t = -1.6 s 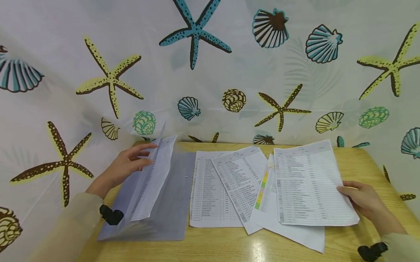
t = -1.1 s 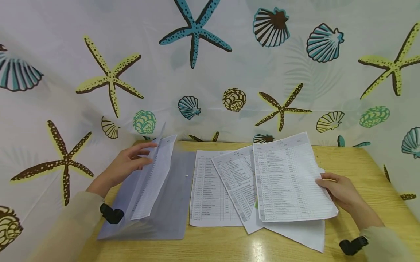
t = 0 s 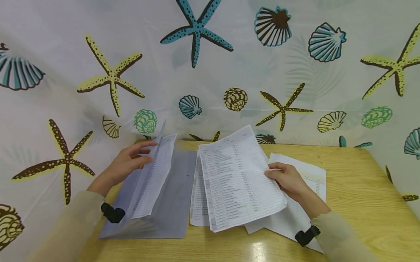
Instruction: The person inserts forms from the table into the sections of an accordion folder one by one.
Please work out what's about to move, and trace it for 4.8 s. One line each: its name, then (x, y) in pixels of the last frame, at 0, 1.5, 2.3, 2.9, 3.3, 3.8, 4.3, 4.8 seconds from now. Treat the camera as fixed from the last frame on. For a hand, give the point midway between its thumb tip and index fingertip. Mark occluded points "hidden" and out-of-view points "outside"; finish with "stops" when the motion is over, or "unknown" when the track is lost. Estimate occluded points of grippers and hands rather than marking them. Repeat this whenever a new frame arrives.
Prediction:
white printed form with gray columns: (238, 180) (200, 170) (193, 172) (187, 175) (185, 174) (190, 175) (187, 173) (182, 175)
right hand: (248, 166) (217, 157) (209, 158) (201, 165) (198, 164) (205, 163) (200, 162) (192, 166)

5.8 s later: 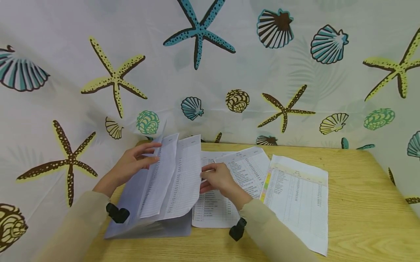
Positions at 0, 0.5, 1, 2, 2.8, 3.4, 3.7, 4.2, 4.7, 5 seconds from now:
right hand: (191, 168) (187, 169) (181, 170) (174, 173) (172, 174) (190, 170) (201, 166) (223, 163) (248, 162) (260, 163)

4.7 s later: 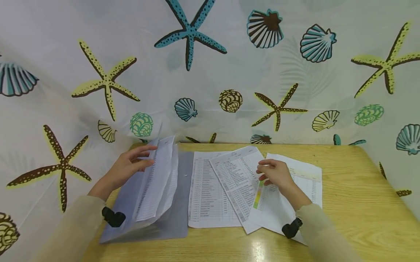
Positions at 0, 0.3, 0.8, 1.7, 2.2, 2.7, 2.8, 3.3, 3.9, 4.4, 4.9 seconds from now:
white form with multicolored stripe: (287, 200) (287, 200) (287, 200) (287, 200) (287, 200) (289, 197) (289, 197) (289, 196) (291, 195) (292, 196) (288, 189)
right hand: (243, 161) (255, 162) (273, 166) (302, 175) (302, 180) (296, 182) (296, 182) (295, 183) (300, 174) (299, 176) (295, 174)

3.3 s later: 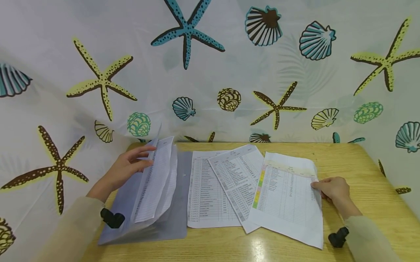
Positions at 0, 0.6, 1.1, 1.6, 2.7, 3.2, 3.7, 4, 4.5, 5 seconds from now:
white form with multicolored stripe: (289, 196) (290, 194) (291, 195) (287, 188) (252, 185) (235, 188) (225, 190) (220, 191) (214, 193) (213, 189)
right hand: (295, 181) (299, 173) (298, 175) (294, 173) (257, 165) (242, 165) (232, 165) (227, 165) (222, 164) (221, 160)

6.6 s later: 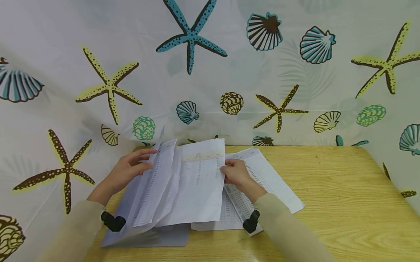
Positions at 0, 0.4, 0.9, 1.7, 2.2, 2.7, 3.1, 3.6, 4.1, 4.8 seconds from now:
white form with multicolored stripe: (195, 183) (193, 184) (194, 186) (192, 188) (189, 189) (186, 189) (184, 190) stops
right hand: (208, 163) (205, 165) (206, 166) (203, 167) (201, 170) (198, 170) (194, 171) (191, 172) (188, 173) (184, 173)

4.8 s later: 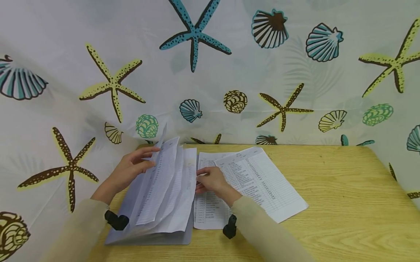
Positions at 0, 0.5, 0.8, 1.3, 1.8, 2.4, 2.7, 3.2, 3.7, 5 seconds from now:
right hand: (187, 171) (183, 172) (181, 172) (178, 173) (177, 172) (197, 168) (211, 166) (239, 166) (258, 168) (263, 177)

